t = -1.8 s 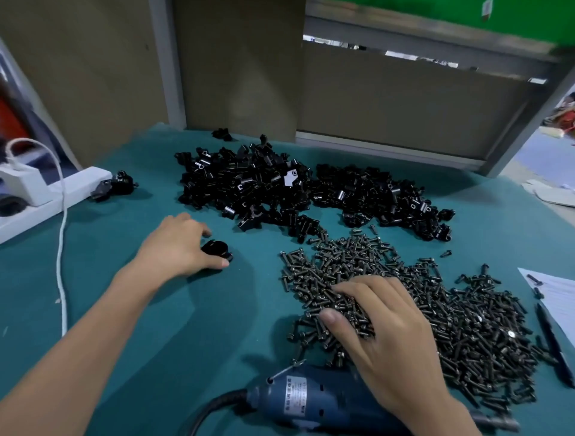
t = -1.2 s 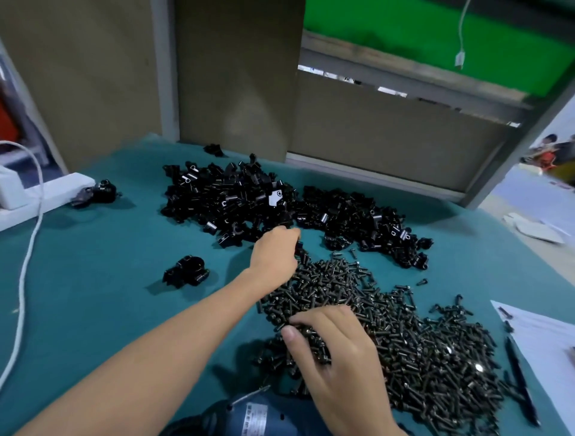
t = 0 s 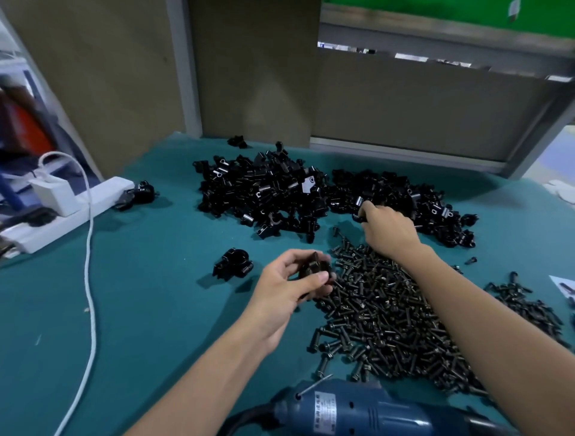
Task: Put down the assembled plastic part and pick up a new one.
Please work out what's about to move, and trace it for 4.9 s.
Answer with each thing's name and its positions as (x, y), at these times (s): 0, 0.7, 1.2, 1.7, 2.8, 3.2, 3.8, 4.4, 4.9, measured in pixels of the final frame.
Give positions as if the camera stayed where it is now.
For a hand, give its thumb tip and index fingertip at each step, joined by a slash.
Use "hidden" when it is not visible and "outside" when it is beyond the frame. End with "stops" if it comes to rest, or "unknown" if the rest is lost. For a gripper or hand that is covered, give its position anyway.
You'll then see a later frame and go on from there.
black plastic clamp body: (314, 269) (322, 258) (312, 260) (317, 269) (315, 267) (313, 266) (307, 267) stops
black plastic clamp cap: (361, 216) (338, 242) (331, 245) (325, 255) (317, 259) stops
left hand: (325, 278)/(324, 258) (326, 255)/(326, 241) (320, 260)/(316, 245) (320, 259)/(327, 246) (303, 252)/(312, 250) (303, 253)/(310, 251) stops
right hand: (365, 222)/(365, 214) (338, 234)/(341, 227) (324, 262)/(332, 234) (332, 259)/(324, 235) (422, 220)/(410, 212) (429, 262)/(411, 256) (385, 291)/(380, 266) (369, 279)/(352, 261) (374, 288)/(360, 287)

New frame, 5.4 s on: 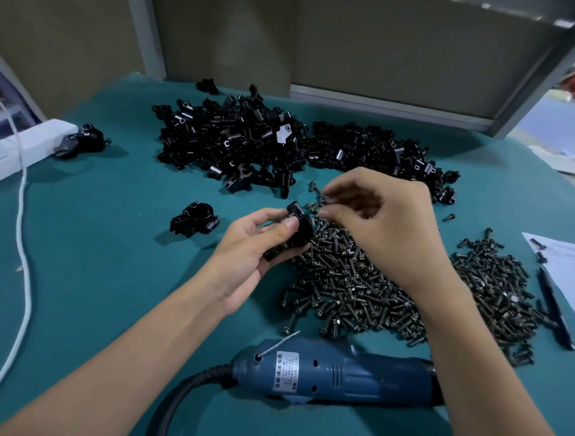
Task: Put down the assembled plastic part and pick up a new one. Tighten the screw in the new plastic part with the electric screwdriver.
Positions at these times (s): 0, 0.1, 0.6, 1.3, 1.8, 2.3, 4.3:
blue electric screwdriver: (347, 376) (347, 376) (347, 376) (347, 376) (347, 376) (347, 376) (467, 143)
black plastic clamp body: (290, 231) (293, 232) (291, 233) (275, 219) (282, 221) (281, 215) (279, 228)
black plastic clamp cap: (305, 228) (307, 232) (303, 233) (289, 214) (297, 217) (296, 210) hidden
dark metal screw: (315, 206) (308, 214) (301, 214) hidden hidden hidden hidden
dark metal screw: hidden hidden hidden (309, 234) (312, 209) (313, 205) hidden
left hand: (293, 222)/(299, 217) (297, 224)/(302, 219) (298, 228)/(297, 219) (276, 204)/(281, 201) (279, 207)/(288, 204) (275, 203)/(286, 199) (294, 241)/(294, 209)
right hand: (321, 209)/(323, 196) (314, 210)/(313, 205) (313, 210)/(308, 207) (330, 253)/(321, 246) (311, 213)/(323, 211) (313, 206)/(325, 203) (463, 130)/(473, 143)

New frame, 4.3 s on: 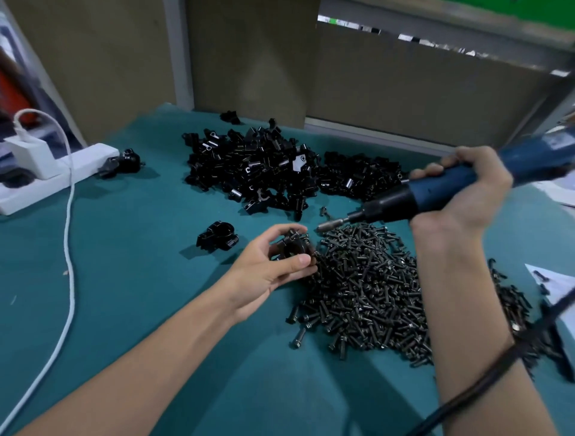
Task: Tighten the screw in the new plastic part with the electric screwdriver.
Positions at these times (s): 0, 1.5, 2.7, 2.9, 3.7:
blue electric screwdriver: (463, 182) (420, 191) (424, 185) (427, 181) (446, 169)
black plastic clamp body: (295, 248) (284, 251) (298, 266) (296, 277) (280, 245)
left hand: (308, 261)/(308, 232) (304, 269)/(305, 243) (313, 275)/(317, 248) (314, 280)/(327, 266) (296, 260)/(302, 241)
right hand: (459, 171)/(468, 182) (400, 167)/(406, 177) (400, 165)/(409, 173) (402, 164)/(410, 160) (430, 161)/(427, 142)

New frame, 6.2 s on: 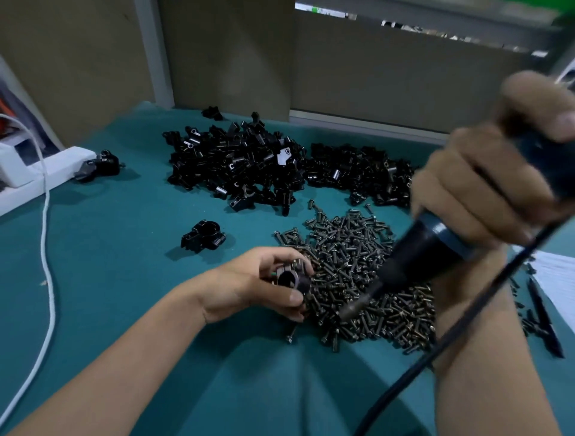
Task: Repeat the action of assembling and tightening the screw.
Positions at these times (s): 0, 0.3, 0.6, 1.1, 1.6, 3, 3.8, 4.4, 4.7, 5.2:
blue electric screwdriver: hidden (361, 303) (354, 380) (364, 394) stops
black plastic clamp body: (292, 280) (253, 247) (240, 250) (215, 257) stops
black plastic clamp body: hidden hidden (244, 202) (252, 195) (282, 196) (296, 240) (302, 229) (293, 231) (297, 233) (305, 237)
black plastic clamp cap: hidden hidden (362, 195) (362, 195) (362, 195) (357, 197) (314, 226) (305, 229) (309, 231) (317, 234)
dark metal screw: hidden hidden hidden hidden hidden hidden hidden hidden (430, 242) (394, 205)
left hand: (309, 305)/(315, 275) (270, 242)/(261, 237) (235, 223)/(237, 219) (249, 205)/(238, 190) (280, 205)/(269, 198) (292, 230)/(307, 227) (300, 223)/(309, 213) (288, 223)/(297, 220) (292, 226)/(304, 223) (300, 229)/(311, 228)

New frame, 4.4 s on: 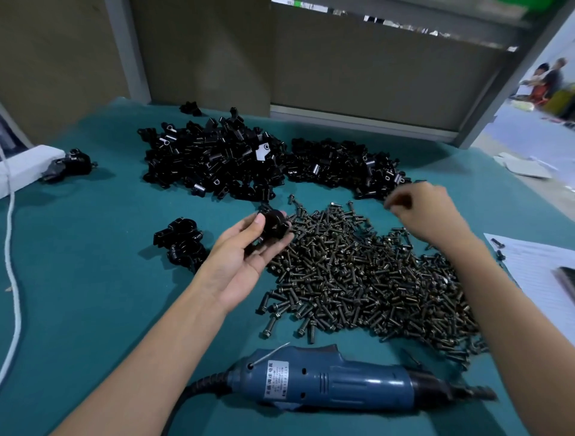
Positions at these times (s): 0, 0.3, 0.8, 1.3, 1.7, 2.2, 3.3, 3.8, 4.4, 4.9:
blue electric screwdriver: (340, 385) (340, 385) (340, 385) (340, 385) (340, 385) (340, 385) (340, 385) (337, 384) (385, 264) (422, 175)
black plastic clamp body: (270, 227) (274, 229) (282, 232) (277, 226) (275, 223) (276, 229) (285, 233) (276, 227) (273, 227) (273, 232)
black plastic clamp cap: (280, 224) (284, 225) (292, 229) (285, 227) (284, 223) (287, 227) (295, 233) hidden hidden hidden
dark metal screw: hidden (406, 233) (370, 198) (282, 205) hidden hidden hidden hidden hidden hidden
dark metal screw: hidden hidden hidden hidden hidden (407, 244) (305, 231) hidden hidden hidden
left hand: (264, 219)/(275, 215) (268, 221)/(281, 218) (275, 224)/(288, 222) (271, 221)/(278, 214) (267, 216)/(275, 211) (271, 220)/(281, 217) (277, 221)/(290, 218) (280, 225)/(279, 214) (292, 243)/(285, 206) (290, 247)/(288, 210)
right hand: (396, 205)/(381, 207) (422, 235)/(406, 234) (367, 207)/(366, 202) (280, 209)/(290, 208) (298, 206)/(292, 196) (413, 250)/(405, 249) (313, 234)/(299, 224) (303, 405)/(306, 336) unknown

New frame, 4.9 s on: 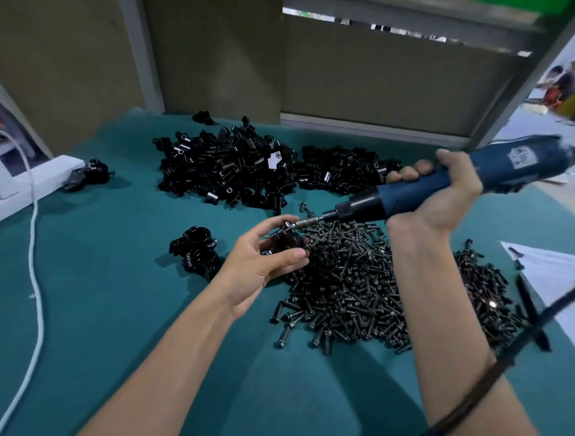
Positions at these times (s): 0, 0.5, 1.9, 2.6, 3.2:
blue electric screwdriver: (440, 184) (438, 192) (434, 198) (458, 187) (456, 192)
black plastic clamp body: (287, 241) (290, 248) (292, 257) (310, 272) (286, 244)
left hand: (305, 256)/(302, 220) (305, 269)/(310, 229) (315, 280)/(319, 238) (318, 285)/(331, 258) (298, 267)/(300, 224)
right hand: (427, 153)/(434, 165) (428, 163)/(431, 171) (423, 170)/(429, 180) (445, 163)/(447, 155) (460, 172)/(453, 159)

